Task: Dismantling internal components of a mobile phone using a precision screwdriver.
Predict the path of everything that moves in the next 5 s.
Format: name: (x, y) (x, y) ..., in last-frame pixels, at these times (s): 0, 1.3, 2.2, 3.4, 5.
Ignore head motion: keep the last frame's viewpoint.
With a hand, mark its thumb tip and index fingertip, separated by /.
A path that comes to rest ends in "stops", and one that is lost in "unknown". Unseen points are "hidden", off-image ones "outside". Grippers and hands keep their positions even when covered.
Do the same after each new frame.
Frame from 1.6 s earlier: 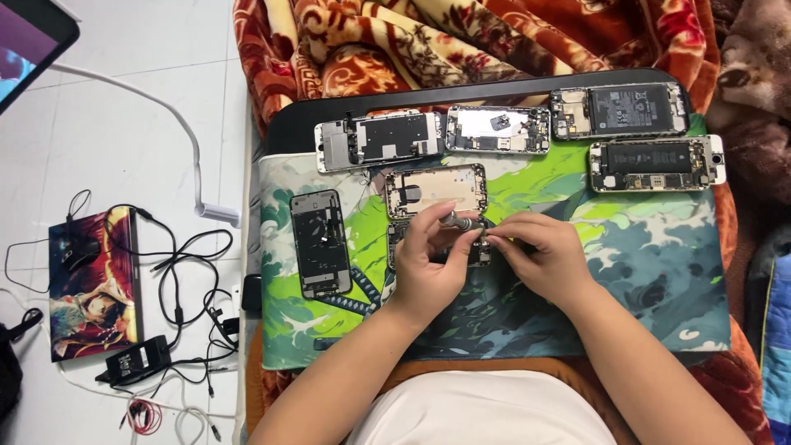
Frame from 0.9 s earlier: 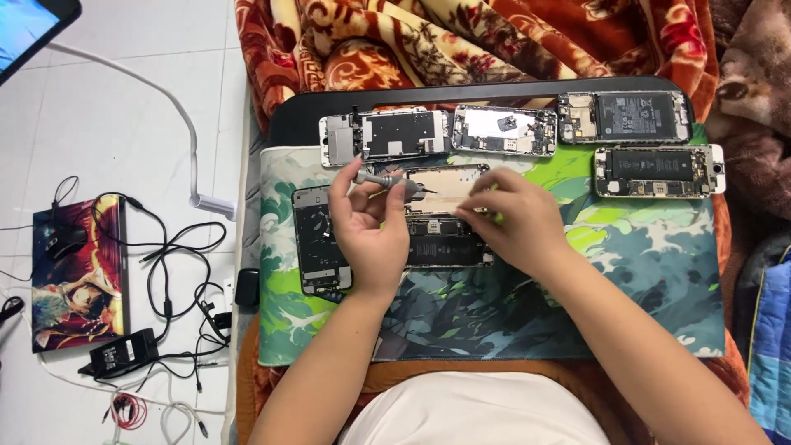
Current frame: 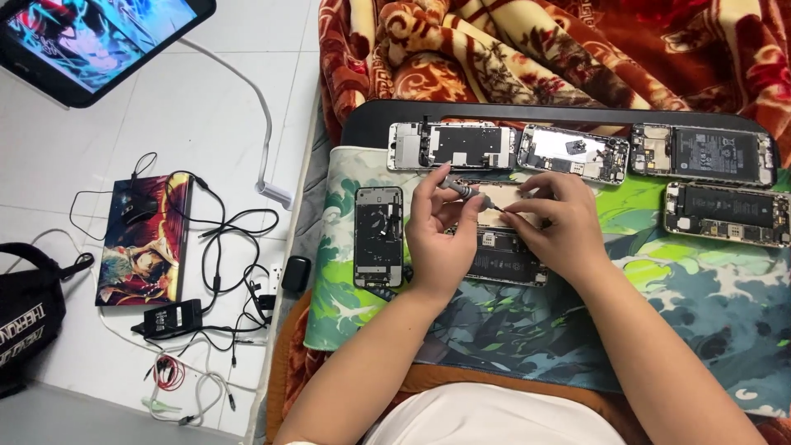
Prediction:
gray precision screwdriver: (471, 194) (497, 202) (486, 197) (495, 207) (484, 209)
left hand: (476, 201)/(443, 168) (500, 213)/(497, 175) (491, 205)/(481, 170) (503, 217)/(496, 180) (491, 219)/(476, 184)
right hand: (508, 211)/(510, 213) (531, 213)/(532, 210) (540, 202)/(536, 206) (518, 220)/(515, 218) unknown

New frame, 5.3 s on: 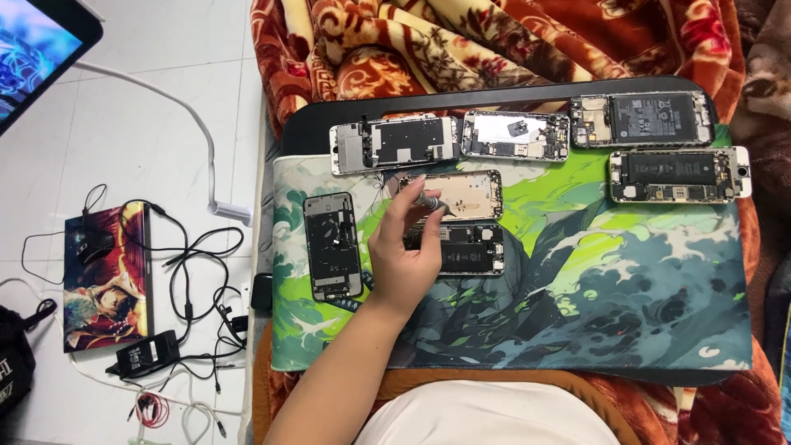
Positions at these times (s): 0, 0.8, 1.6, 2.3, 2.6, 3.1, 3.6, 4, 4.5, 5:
gray precision screwdriver: (431, 203) (453, 210) (493, 226) hidden hidden hidden (447, 191) (449, 191) (432, 185) (431, 184)
left hand: (439, 211)/(421, 178) (459, 220)/(456, 185) (490, 219)/(504, 201) (482, 215)/(493, 200) (484, 212)/(494, 198) (477, 219)/(494, 199) (453, 202)/(442, 160) (455, 202)/(447, 159) (449, 197)/(415, 153) (447, 197)/(407, 153)

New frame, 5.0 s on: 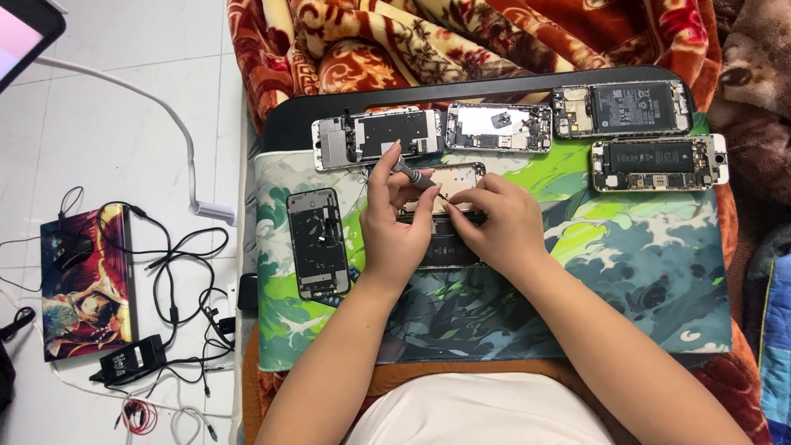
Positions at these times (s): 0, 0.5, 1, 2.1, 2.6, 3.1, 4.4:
gray precision screwdriver: (418, 178) (419, 180) (430, 185) (459, 214) (475, 223) hidden hidden
left hand: (434, 190)/(394, 145) (436, 192)/(397, 146) (442, 199)/(420, 154) (468, 225)/(465, 184) (487, 227)/(487, 197) (488, 225)/(496, 222) (481, 227)/(497, 220)
right hand: (453, 207)/(455, 204) (453, 206)/(455, 203) (450, 207)/(452, 203) (471, 270)/(496, 240) stops

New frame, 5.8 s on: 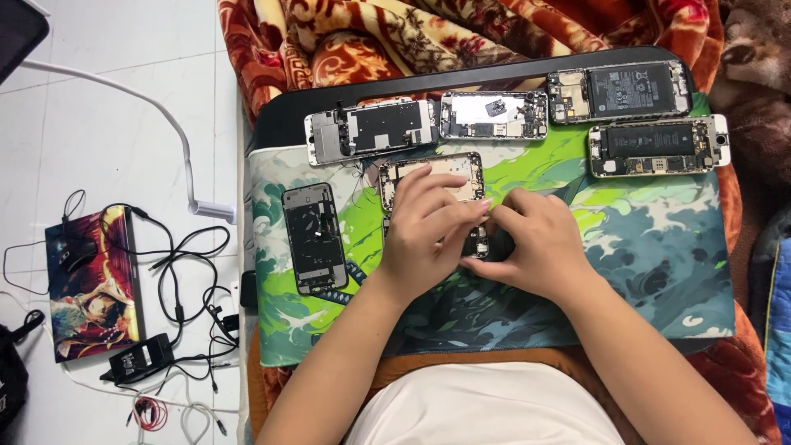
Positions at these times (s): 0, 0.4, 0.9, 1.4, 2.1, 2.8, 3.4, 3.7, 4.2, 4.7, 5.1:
left hand: (480, 211)/(491, 201) (473, 213)/(491, 203) (413, 180)/(402, 151) (426, 180)/(418, 150) (405, 174)/(378, 147) (403, 174)/(374, 149) stops
right hand: (468, 258)/(494, 233) (468, 258)/(494, 233) (465, 257)/(468, 221) (462, 256)/(460, 229) (444, 198)/(448, 186) stops

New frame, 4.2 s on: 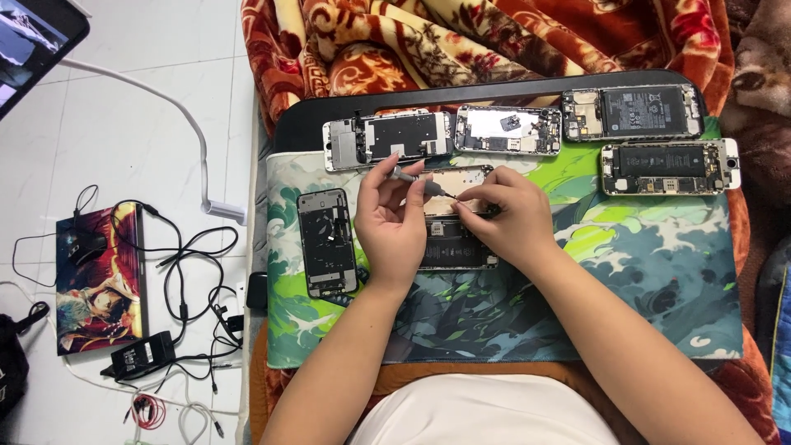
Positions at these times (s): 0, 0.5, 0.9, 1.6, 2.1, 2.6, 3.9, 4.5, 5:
gray precision screwdriver: (424, 184) (423, 183) (422, 182) (426, 184) (423, 187) (430, 203) (491, 229) stops
left hand: (422, 182)/(396, 156) (422, 181)/(396, 155) (422, 180)/(395, 154) (424, 183)/(399, 156) (423, 186)/(398, 159) (440, 207)/(429, 174) (491, 234)/(501, 204) (494, 238)/(504, 211) (492, 236)/(496, 208)
right hand: (460, 205)/(463, 200) (459, 203)/(461, 198) (457, 203)/(462, 198) (461, 204)/(462, 200) (464, 207)/(464, 196) (509, 252)/(524, 233) (485, 272)/(504, 231) (488, 265)/(504, 234) (499, 247)/(499, 245)

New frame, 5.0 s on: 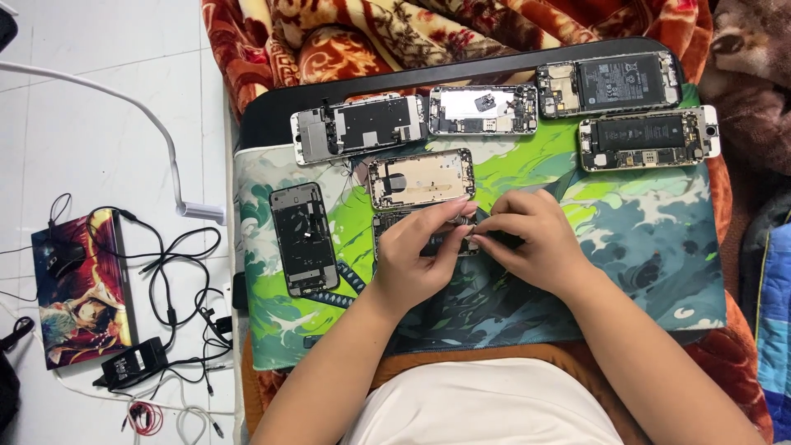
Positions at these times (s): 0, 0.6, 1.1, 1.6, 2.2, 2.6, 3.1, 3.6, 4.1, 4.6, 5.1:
gray precision screwdriver: (462, 219) (466, 220) (469, 220) hidden hidden hidden hidden hidden (417, 177) stops
left hand: (466, 224)/(466, 195) (468, 225)/(473, 198) (469, 224)/(478, 196) (487, 229)/(505, 218) (494, 226)/(502, 218) (495, 244)/(490, 242) (483, 234)/(488, 240) (475, 239)/(485, 207) (427, 190)/(407, 149) (423, 184)/(401, 144) (422, 185)/(403, 145)
right hand: (478, 233)/(478, 231) (468, 262)/(482, 225) (468, 261)/(481, 225) (468, 257)/(485, 223) (469, 256)/(490, 226) (484, 256)/(485, 225) (481, 254)/(484, 224) (479, 255)/(487, 227) (466, 258)/(483, 233) stops

